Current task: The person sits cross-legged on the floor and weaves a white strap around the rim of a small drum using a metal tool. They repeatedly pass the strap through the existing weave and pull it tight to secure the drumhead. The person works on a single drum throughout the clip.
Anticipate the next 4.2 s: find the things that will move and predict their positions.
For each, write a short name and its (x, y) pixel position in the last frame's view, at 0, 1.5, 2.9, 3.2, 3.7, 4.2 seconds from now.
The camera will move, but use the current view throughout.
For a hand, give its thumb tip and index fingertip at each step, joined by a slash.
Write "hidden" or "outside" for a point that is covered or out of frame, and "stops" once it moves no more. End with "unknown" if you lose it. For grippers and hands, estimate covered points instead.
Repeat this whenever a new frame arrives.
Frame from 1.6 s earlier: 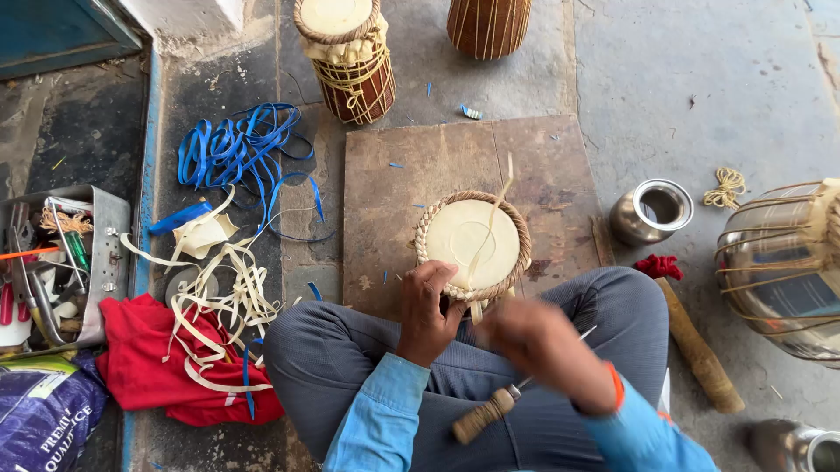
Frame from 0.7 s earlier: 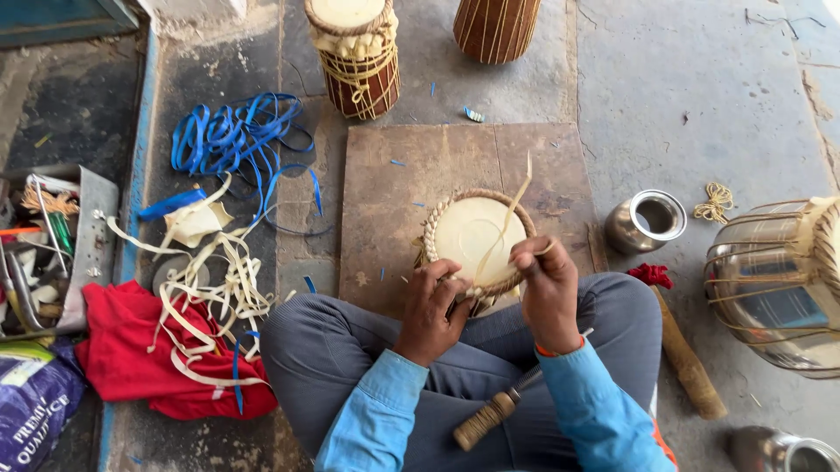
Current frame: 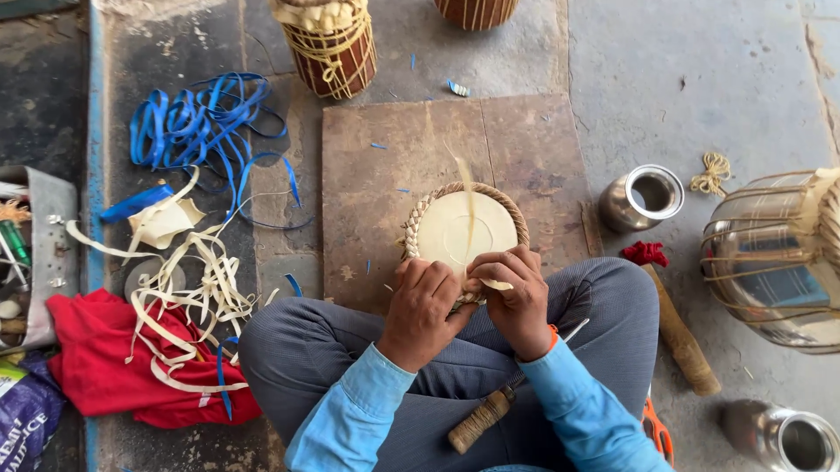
metal awl with wooden handle: (503, 397) (657, 248) (680, 351) (699, 357) (707, 370) (656, 434)
white lacing strap: (470, 236) (507, 224) (506, 232) (509, 240) (513, 244) (515, 246)
left hand: (474, 307)/(462, 285) (484, 249)/(473, 241) (474, 238)/(474, 237) stops
right hand: (472, 278)/(473, 276) (649, 232)/(657, 210) (704, 362)/(691, 355) (729, 378)/(702, 367) (756, 403)/(709, 358) outside/(646, 432)

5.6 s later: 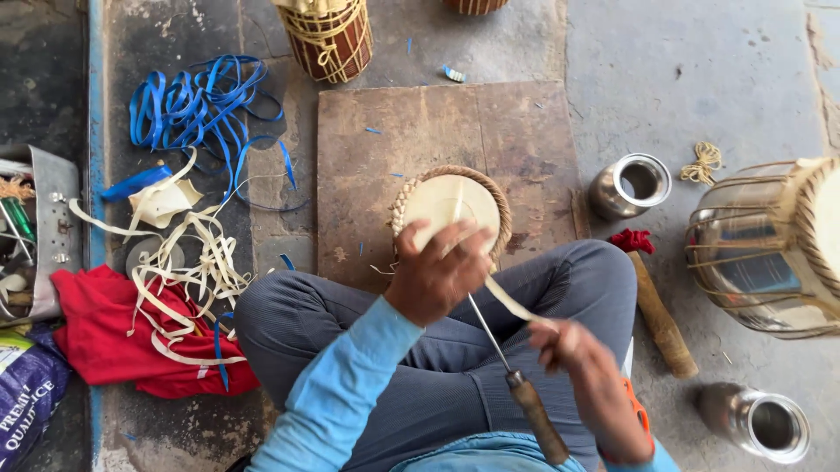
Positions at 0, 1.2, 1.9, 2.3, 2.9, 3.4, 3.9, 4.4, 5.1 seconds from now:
small drum with braided rim: (451, 220) (450, 226) (436, 219) (446, 215) (440, 215) (437, 214) (439, 204) (452, 210) (458, 210)
metal awl with wooden handle: (517, 383) (509, 374) (505, 363) (513, 359) (425, 355) (445, 332) stops
white lacing strap: (505, 298) (450, 239) (432, 229) (445, 226) (441, 226) (436, 238) (445, 265) stops
left hand: (488, 262)/(486, 257) (435, 251)/(418, 261) (430, 245)/(416, 251) (455, 264)/(442, 260) (434, 264)/(431, 256) (429, 264)/(424, 254) (424, 230)/(414, 225) (467, 203)/(461, 201) (476, 194)/(476, 176)
right hand: (565, 339)/(530, 331) (489, 397)/(486, 358) (489, 385)/(479, 356) (502, 376)/(488, 356) (431, 359)/(411, 351) (444, 280)/(452, 274) (497, 244)/(470, 272) (457, 273)/(448, 286) (460, 272)/(452, 289)

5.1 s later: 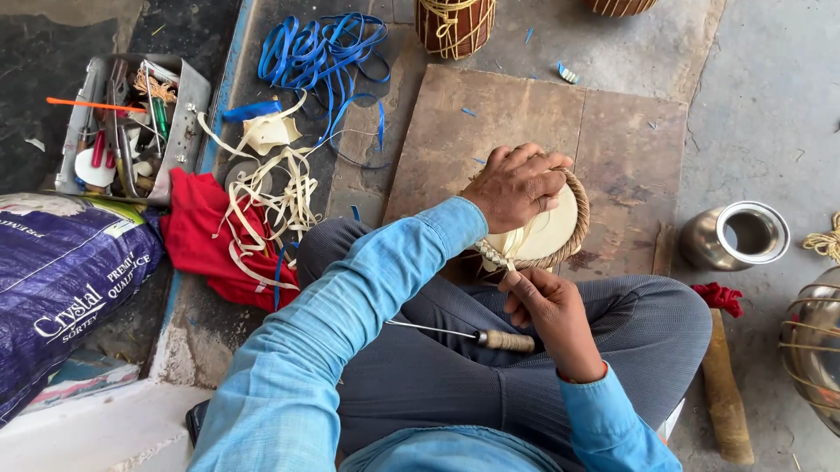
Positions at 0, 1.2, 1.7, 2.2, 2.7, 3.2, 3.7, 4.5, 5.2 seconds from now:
small drum with braided rim: (529, 216) (533, 236) (534, 238) (536, 238) (526, 205) (529, 213) (523, 200) (515, 184) (520, 189)
metal awl with wooden handle: (486, 338) (486, 338) (486, 338) (486, 338) (488, 330) (492, 335) (530, 297) (624, 205) (684, 265)
white lacing strap: (507, 262) (522, 330) (528, 279) (530, 283) (528, 297) stops
left hand: (551, 205)/(556, 187) (551, 224)/(558, 215) (551, 225)/(563, 217) (557, 226)/(566, 221) (541, 184)/(547, 175) (546, 193)/(554, 177) (547, 181)/(549, 177) (538, 176)/(544, 175) (531, 178)/(534, 174)
right hand: (515, 275)/(502, 290) (523, 325)/(519, 291) (534, 292)/(513, 314) (537, 299)/(519, 325) (522, 342)/(527, 319) (522, 348)/(524, 328) unknown

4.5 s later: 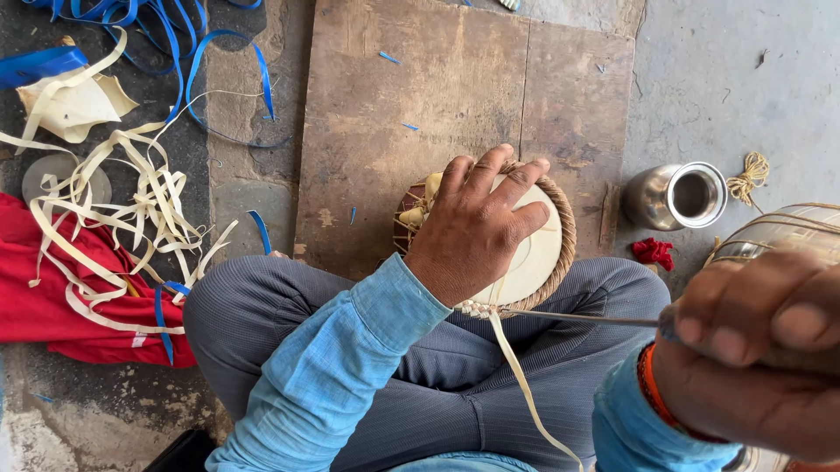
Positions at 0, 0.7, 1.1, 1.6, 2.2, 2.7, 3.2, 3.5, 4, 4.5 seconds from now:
small drum with braided rim: (499, 240) (506, 247) (508, 249) (508, 249) (517, 254) (522, 253) (522, 294) stops
metal awl with wooden handle: (676, 325) (706, 348) (718, 404) (702, 441) (582, 465) (565, 452) outside stops
white lacing strap: (521, 383) (521, 383) (521, 383) (521, 383) (521, 383) (521, 383) (521, 383) (522, 407) (498, 343) (500, 343)
left hand: (524, 215)/(532, 213) (513, 215)/(516, 207) (513, 228)/(520, 224) (512, 225)/(515, 222) (515, 224)/(518, 217) (509, 223)/(518, 206) (529, 311)/(535, 308) (539, 384)/(550, 376) (511, 356)/(501, 361) (524, 355)/(506, 359)
right hand: outside/(781, 316) (767, 373)/(706, 320) (740, 463)/(696, 408) (755, 471)/(714, 430) outside/(584, 426) (547, 463)/(560, 419) (592, 433)/(580, 398) (555, 383)/(544, 371) (530, 376)/(524, 378) (528, 367)/(528, 370)

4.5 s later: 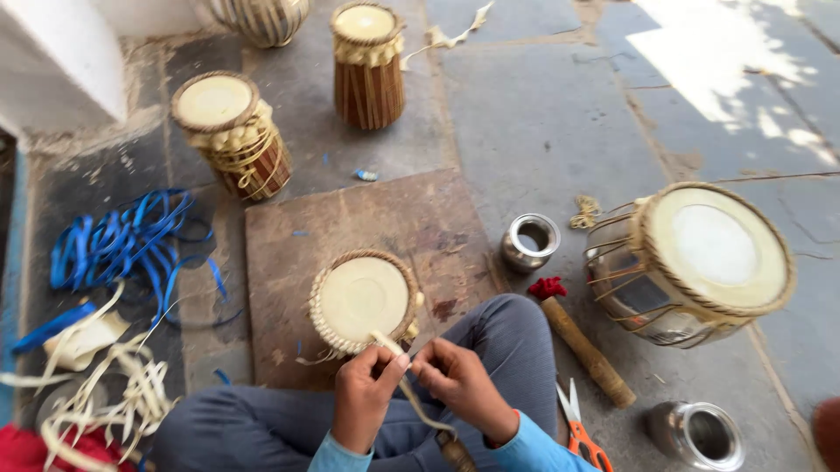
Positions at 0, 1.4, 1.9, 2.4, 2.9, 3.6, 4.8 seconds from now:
small drum with braided rim: (365, 303) (367, 295) (389, 313) (367, 288) (372, 286) (389, 308) (395, 317)
metal awl with wooden handle: (448, 441) (439, 434) (506, 446) (476, 460) (386, 403) stops
white lacing strap: (400, 364) (406, 375) (444, 396) (419, 372) (424, 369) (410, 394) (409, 392)
left hand: (404, 355)/(399, 367) (383, 332)/(374, 336) (400, 358)/(400, 356) (374, 336)/(374, 327) (352, 279)/(338, 261) (395, 279)/(369, 255) (404, 292)/(379, 264)
right hand: (414, 365)/(421, 372) (438, 456)/(425, 429) (520, 467)/(501, 417) (512, 457)/(484, 442) (425, 384)/(421, 376) (417, 385)/(431, 402) (417, 376)/(409, 398)

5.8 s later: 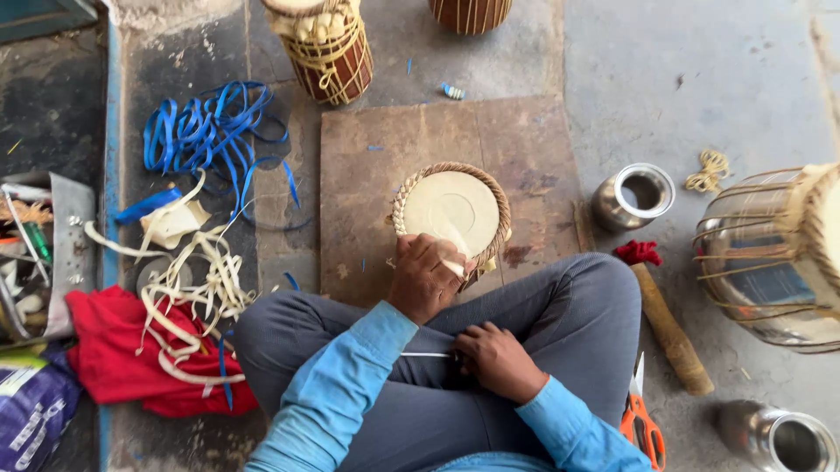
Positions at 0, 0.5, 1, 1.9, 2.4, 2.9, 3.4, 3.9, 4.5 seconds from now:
small drum with braided rim: (451, 219) (428, 223) (432, 202) (443, 199) (437, 202) (436, 201) (435, 203) (438, 202) (437, 214)
metal awl with wooden handle: (455, 355) (531, 317) (522, 284) (539, 284) (560, 252) (552, 235) (501, 284) (487, 265) (468, 291)
white lacing strap: (453, 262) (394, 169) (473, 120) (473, 120) (473, 120) (473, 120) (473, 120) (473, 120) (464, 240)
left hand: (474, 266)/(467, 262) (444, 201)/(430, 200) (453, 194)/(450, 176) (479, 208)/(455, 183) (483, 208)/(448, 187) (474, 202)/(438, 184) (468, 195)/(434, 181) (466, 196)/(439, 191) (451, 206)/(459, 195)
right hand: (464, 369)/(456, 349) (541, 343)/(522, 317) (541, 324)/(544, 278) (556, 327)/(555, 278) (576, 282)/(577, 248) (573, 266)/(557, 232) (521, 294)/(505, 272) (477, 303)/(483, 253) (491, 220)/(468, 232)

